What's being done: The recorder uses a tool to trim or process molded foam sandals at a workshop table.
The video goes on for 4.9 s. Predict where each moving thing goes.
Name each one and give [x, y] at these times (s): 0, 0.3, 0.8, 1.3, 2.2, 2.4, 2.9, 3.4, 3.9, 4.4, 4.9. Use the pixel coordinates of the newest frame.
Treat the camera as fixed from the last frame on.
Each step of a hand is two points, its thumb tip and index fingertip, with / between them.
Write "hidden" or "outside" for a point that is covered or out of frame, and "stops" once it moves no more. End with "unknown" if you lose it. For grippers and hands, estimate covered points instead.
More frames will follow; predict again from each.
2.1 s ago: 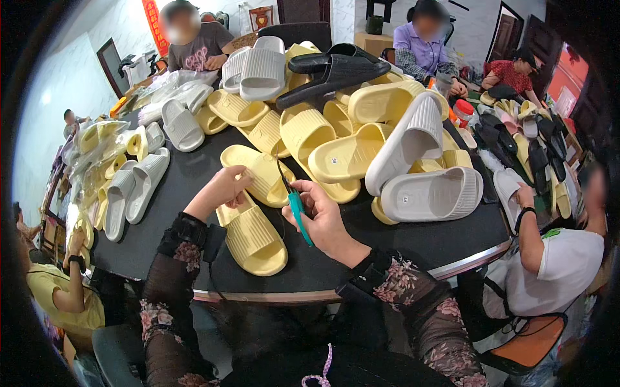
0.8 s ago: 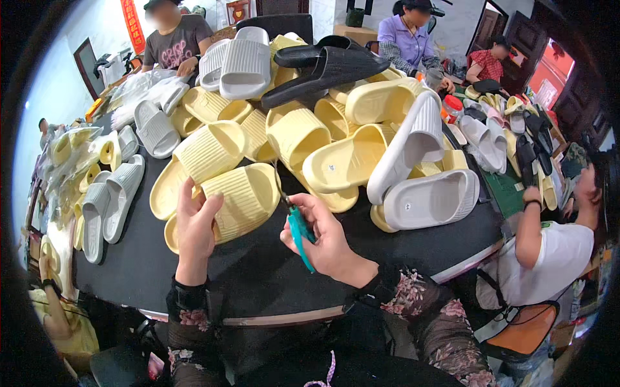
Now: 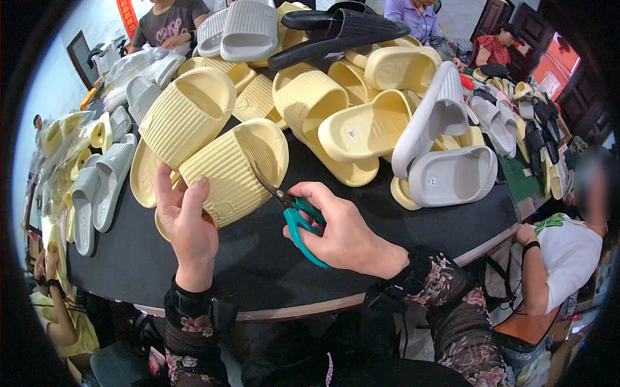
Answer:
teal-handled scissors: [292, 209] [298, 206] [307, 196] [300, 193] [303, 186] [306, 186] [309, 184] [312, 185] [317, 185] [300, 184] [290, 187]
pair of yellow foam sandals: [206, 158] [219, 155] [243, 210] [227, 155] [232, 162] [235, 162] [235, 162] [237, 161] [238, 157] [202, 161] [201, 156]
left hand: [196, 180]/[177, 149] [213, 182]/[190, 150] [219, 173]/[213, 132] [210, 175]/[202, 150] [224, 186]/[226, 170] [228, 187]/[231, 174] [227, 187]/[230, 171] [229, 187]/[231, 171] [229, 188]/[231, 177] [190, 178]/[180, 160] [185, 186]/[172, 168]
right hand: [290, 228]/[294, 193] [296, 227]/[300, 193] [291, 208]/[300, 179] [295, 216]/[303, 178] [294, 210]/[309, 169] [297, 208]/[311, 167] [297, 204]/[312, 166] [300, 204]/[312, 166] [305, 201]/[318, 162] [293, 204]/[308, 163] [287, 202]/[296, 162]

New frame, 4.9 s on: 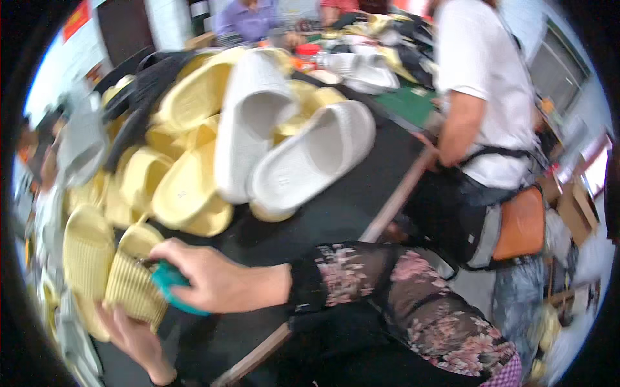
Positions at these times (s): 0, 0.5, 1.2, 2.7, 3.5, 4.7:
teal-handled scissors: [163, 273] [178, 273] [182, 269] [187, 258] [166, 244] [149, 228]
pair of yellow foam sandals: [112, 273] [104, 277] [102, 278] [108, 282] [125, 276] [121, 271]
left hand: [115, 305]/[101, 294] [118, 299]/[93, 281] [114, 301]/[89, 283] [100, 284]/[97, 278] [126, 276]/[117, 251] [136, 287]/[121, 263]
right hand: [169, 285]/[154, 251] [187, 294]/[173, 261] [195, 282]/[179, 256] [189, 276]/[172, 243] [176, 280]/[153, 221] [160, 243]/[147, 207]

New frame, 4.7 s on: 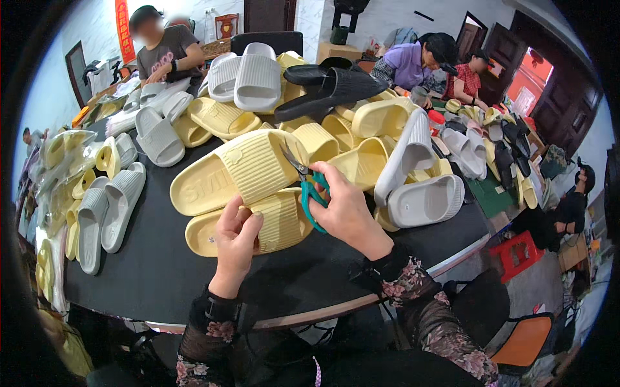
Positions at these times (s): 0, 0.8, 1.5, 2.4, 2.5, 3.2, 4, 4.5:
teal-handled scissors: [308, 180] [314, 192] [314, 193] [301, 210] [302, 210] [298, 214] [288, 212] [282, 250]
pair of yellow foam sandals: [247, 193] [256, 194] [249, 192] [234, 185] [234, 185] [226, 186] [203, 189] [321, 83]
left hand: [256, 214]/[250, 189] [266, 225]/[258, 194] [244, 215]/[231, 190] [227, 213]/[210, 183] [226, 212]/[208, 182] [214, 204]/[198, 180] [197, 199]/[178, 179] [327, 109]/[328, 91]
right hand: [310, 195]/[316, 166] [315, 206]/[322, 180] [314, 209]/[320, 182] [306, 225]/[308, 198] [305, 225]/[308, 198] [305, 227]/[305, 202] [283, 219]/[289, 204] [272, 236]/[273, 219]

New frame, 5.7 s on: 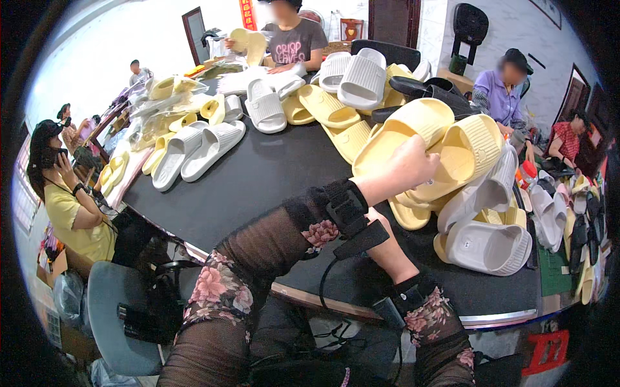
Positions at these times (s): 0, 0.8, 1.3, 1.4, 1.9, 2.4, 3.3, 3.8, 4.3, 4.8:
teal-handled scissors: hidden hidden [339, 232] [338, 231] [349, 231] [350, 220] [347, 222] [356, 208] [350, 211] [346, 214]
pair of yellow foam sandals: [434, 150] [439, 150] [449, 137] [448, 137] [452, 135] [442, 140] stops
pair of light grey foam sandals: [196, 152] [196, 152] [196, 152] [196, 152] [196, 152] [196, 152] [203, 153] [264, 194] stops
left hand: [435, 156]/[419, 159] [422, 212]/[428, 159] [423, 193]/[438, 152] [422, 190]/[436, 151] [434, 189]/[443, 147] [301, 131]/[296, 126] [231, 147]/[229, 148] [247, 231]/[258, 216] [237, 212]/[242, 196] [248, 168]/[252, 169]
right hand: [346, 225]/[348, 212] [341, 230]/[342, 211] [336, 225]/[342, 224] [336, 230]/[346, 232] [340, 227]/[347, 216] [343, 228]/[353, 216] [341, 233]/[348, 218] [346, 219]/[355, 207] [342, 222]/[351, 209] [338, 226]/[348, 209]

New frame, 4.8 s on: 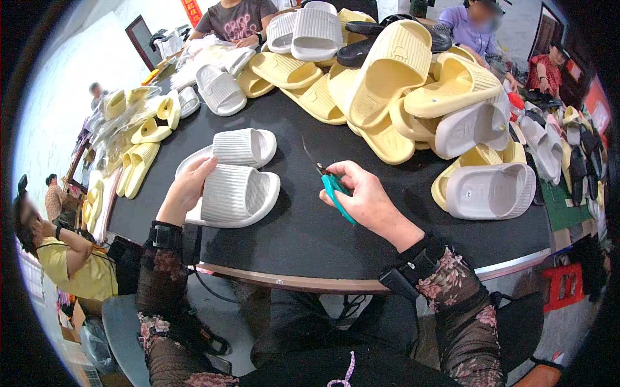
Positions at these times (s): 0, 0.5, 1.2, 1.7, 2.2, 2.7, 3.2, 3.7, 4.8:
teal-handled scissors: [327, 180] [330, 176] [324, 176] [314, 178] [309, 175] [313, 180] [345, 178] [372, 149] [357, 181]
pair of light grey foam sandals: [232, 178] [267, 195] [272, 184] [272, 184] [272, 184] [263, 188] [266, 194] [265, 209] [285, 126]
left hand: [213, 157]/[219, 158] [242, 170]/[251, 176] [216, 162]/[218, 162] [204, 148]/[219, 151] [217, 158]/[224, 158] [222, 190]/[228, 183] [249, 186]/[262, 174] [247, 203]/[252, 197] [248, 145]/[248, 123]
right hand: [321, 195]/[328, 175] [324, 189]/[328, 169] [319, 190]/[323, 169] [315, 185]/[318, 165] [311, 183]/[315, 163] [315, 187]/[313, 165] [338, 188]/[339, 169] [360, 162]/[366, 135] [357, 201]/[362, 169]

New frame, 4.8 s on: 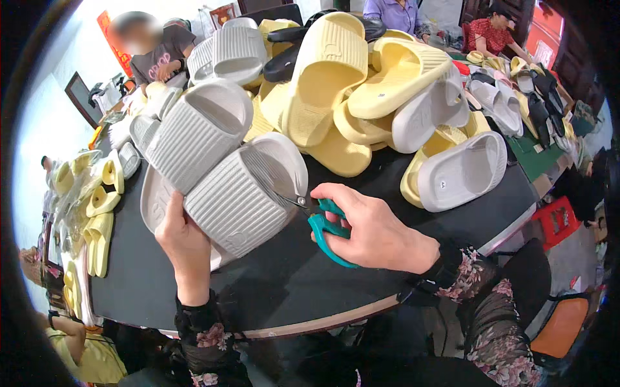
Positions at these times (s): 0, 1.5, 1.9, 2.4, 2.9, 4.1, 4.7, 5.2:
teal-handled scissors: [316, 213] [326, 201] [325, 197] [326, 192] [329, 186] [329, 177] [331, 185] [334, 184]
pair of light grey foam sandals: [221, 172] [242, 194] [247, 198] [249, 199] [250, 198] [252, 200] [221, 180] [224, 179]
left hand: [189, 203]/[182, 179] [203, 219]/[210, 203] [212, 224]/[220, 210] [216, 230]/[226, 215] [221, 227]/[232, 209] [224, 230]/[233, 209] [188, 215]/[182, 192] [193, 212]/[190, 189]
right hand: [323, 234]/[318, 197] [329, 225]/[330, 188] [328, 221]/[331, 184] [328, 216]/[333, 178] [329, 212]/[335, 172] [328, 202]/[335, 161] [333, 210]/[335, 172] [344, 203]/[345, 167]

